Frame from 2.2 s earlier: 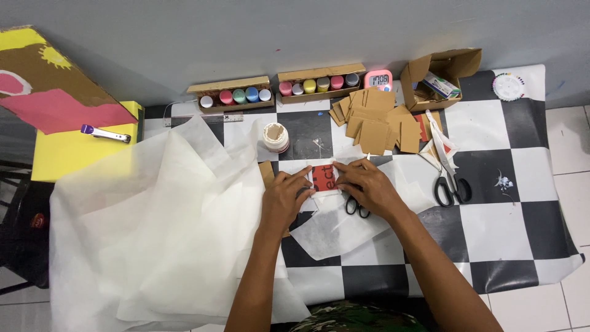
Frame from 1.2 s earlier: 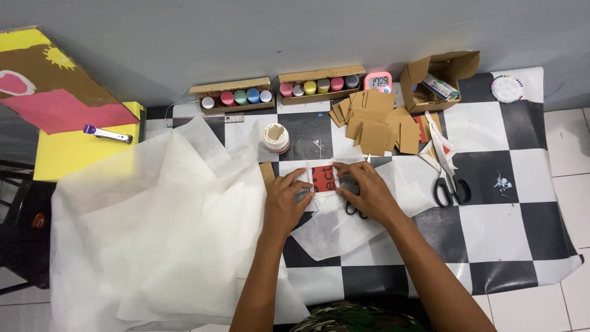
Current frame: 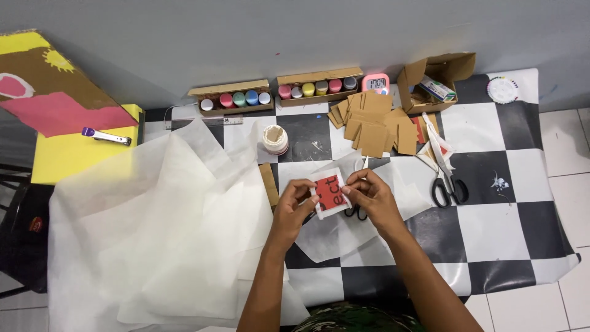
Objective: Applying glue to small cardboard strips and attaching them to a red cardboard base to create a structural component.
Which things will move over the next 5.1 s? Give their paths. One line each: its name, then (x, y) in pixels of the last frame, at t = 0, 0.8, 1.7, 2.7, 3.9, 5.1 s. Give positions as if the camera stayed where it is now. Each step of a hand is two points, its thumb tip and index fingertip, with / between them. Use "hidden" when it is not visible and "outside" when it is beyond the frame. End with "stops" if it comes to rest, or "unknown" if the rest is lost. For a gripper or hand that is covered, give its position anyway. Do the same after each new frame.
red cardboard square with white fabric backing: (329, 193) (314, 204) (314, 218) (317, 210) (328, 197) (327, 199)
small black-handled scissors: (359, 198) (359, 198) (359, 198) (359, 198) (376, 188) (370, 184)
left hand: (319, 196)/(315, 186) (331, 208)/(335, 200) (322, 192)/(330, 206) (324, 196)/(331, 202) (338, 185)/(344, 190) (336, 189)/(340, 192)
right hand: (343, 190)/(347, 182) (340, 193)/(336, 184) (326, 208)/(320, 197) (338, 192)/(328, 191) (382, 216)/(378, 187) (395, 186)/(378, 176)

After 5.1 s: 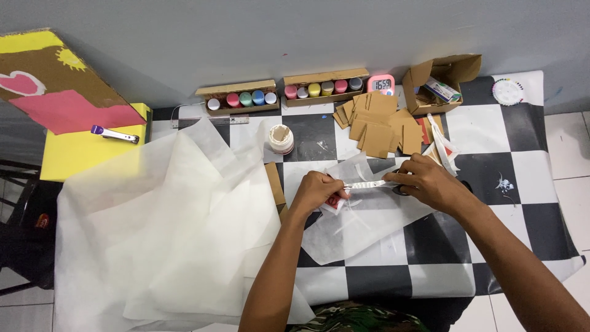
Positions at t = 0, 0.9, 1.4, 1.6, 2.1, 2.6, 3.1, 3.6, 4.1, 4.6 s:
red cardboard square with white fabric backing: (334, 200) (334, 200) (331, 199) (334, 195) (347, 173) (333, 179) (323, 187) stops
small black-handled scissors: (380, 184) (373, 196) (385, 208) stops
left hand: (342, 190)/(347, 193) (343, 190)/(349, 194) (343, 187)/(349, 195) (344, 190)/(346, 200) (343, 193)/(313, 162) (345, 199)/(329, 170) (322, 189)/(319, 172) (336, 192)/(335, 173) (335, 193)/(335, 176) (337, 199)/(337, 179)
right hand: (401, 188)/(385, 178) (381, 204)/(373, 188) (346, 196)/(345, 186) (348, 192)/(347, 183) (363, 184)/(367, 178) (347, 191)/(353, 187) (326, 206)/(334, 199) (339, 195)/(345, 176) (340, 194)/(342, 179) (341, 199)/(342, 181)

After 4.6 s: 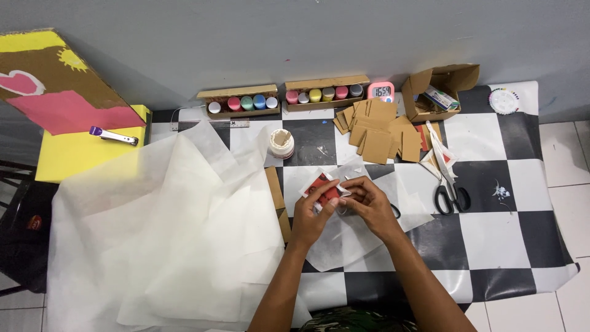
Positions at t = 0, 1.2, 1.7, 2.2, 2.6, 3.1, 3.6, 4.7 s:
small black-handled scissors: (392, 210) (392, 210) (392, 210) (392, 210) (392, 210) (392, 210) (392, 210) (379, 198)
left hand: (338, 201)/(338, 182) (331, 200)/(339, 181) (331, 199)/(337, 182) (328, 200)/(336, 182) (332, 197)/(336, 183) (331, 196)/(336, 182) (330, 195)/(334, 182) (327, 190)/(327, 177)
right hand: (341, 202)/(342, 184) (338, 195)/(340, 190) (341, 193)/(340, 191) (335, 196)/(339, 190) (335, 197)/(338, 191) (342, 194)/(341, 193) (336, 198)/(336, 191) (384, 219)/(386, 206)

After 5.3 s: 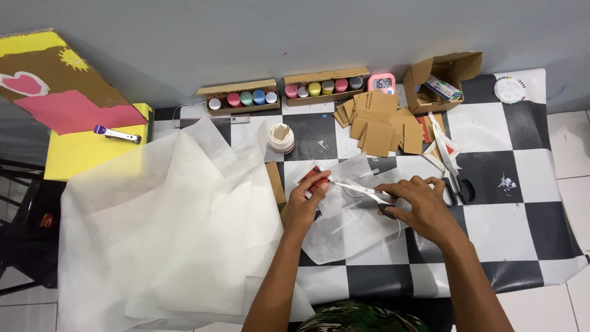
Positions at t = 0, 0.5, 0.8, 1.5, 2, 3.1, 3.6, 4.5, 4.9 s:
red cardboard square with white fabric backing: (315, 180) (316, 179) (316, 179) (316, 180) (317, 180) (323, 184) (334, 171) (336, 180) (337, 180)
small black-handled scissors: (371, 193) (367, 189) (367, 187) (368, 189) (383, 184) (394, 185) stops
left hand: (329, 184)/(329, 170) (330, 185)/(331, 172) (329, 187)/(331, 174) (330, 188)/(332, 177) (329, 187)/(331, 175) (338, 191)/(343, 180) (315, 185)/(301, 159) (325, 182)/(319, 174) (326, 181)/(324, 176)
right hand: (387, 214)/(378, 191) (385, 204)/(375, 186) (389, 201)/(376, 187) (389, 200)/(376, 188) (393, 199)/(388, 184) (341, 190)/(340, 191) (349, 181)/(348, 183) (354, 183)/(351, 179) (353, 186)/(353, 172)

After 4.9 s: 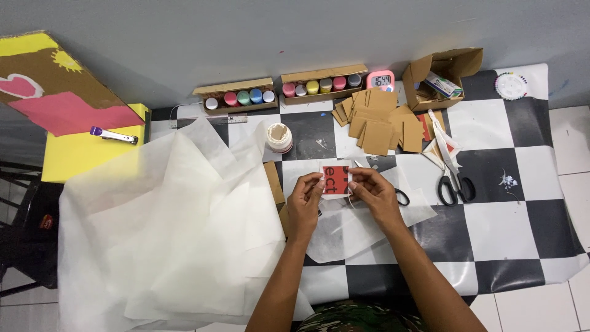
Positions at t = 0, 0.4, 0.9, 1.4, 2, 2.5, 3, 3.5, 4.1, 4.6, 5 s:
red cardboard square with white fabric backing: (336, 179) (337, 180) (337, 182) (341, 183) (338, 186) (338, 187) (336, 192) (335, 187) (331, 189) (331, 198) (333, 207)
left hand: (324, 181)/(322, 175) (324, 182)/(323, 175) (324, 183)/(324, 174) (330, 186)/(322, 173) (326, 182)/(324, 175) (324, 182)/(323, 172) (322, 191)/(328, 174) (339, 193)/(346, 184) (340, 189)/(346, 181) (347, 203)/(348, 195) (345, 198)/(342, 216)
right hand: (351, 185)/(351, 171) (354, 180)/(352, 171) (349, 185)/(352, 177) (354, 178)/(361, 170) (350, 182)/(357, 176) (350, 182)/(354, 177) (348, 187)/(353, 179) (349, 184)/(354, 179) (347, 190)/(348, 183) (350, 187)/(344, 176) (348, 201)/(342, 188)

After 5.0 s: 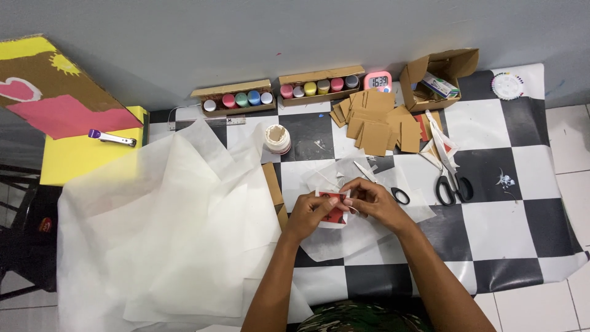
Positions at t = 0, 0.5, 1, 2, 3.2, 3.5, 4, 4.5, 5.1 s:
red cardboard square with white fabric backing: (332, 208) (333, 206) (335, 192) (330, 197) stops
left hand: (344, 199)/(340, 217) (342, 199)/(348, 205) (337, 196)/(338, 170) (343, 199)/(341, 183) (342, 209)/(337, 183) (340, 207)/(336, 182) (342, 206)/(337, 192) stops
right hand: (347, 203)/(341, 190) (346, 198)/(343, 189) (349, 189)/(349, 181) (344, 194)/(344, 186) (343, 200)/(338, 186) (343, 199)/(338, 186) (342, 198)/(339, 187) (348, 194)/(344, 188) (347, 196)/(344, 187)

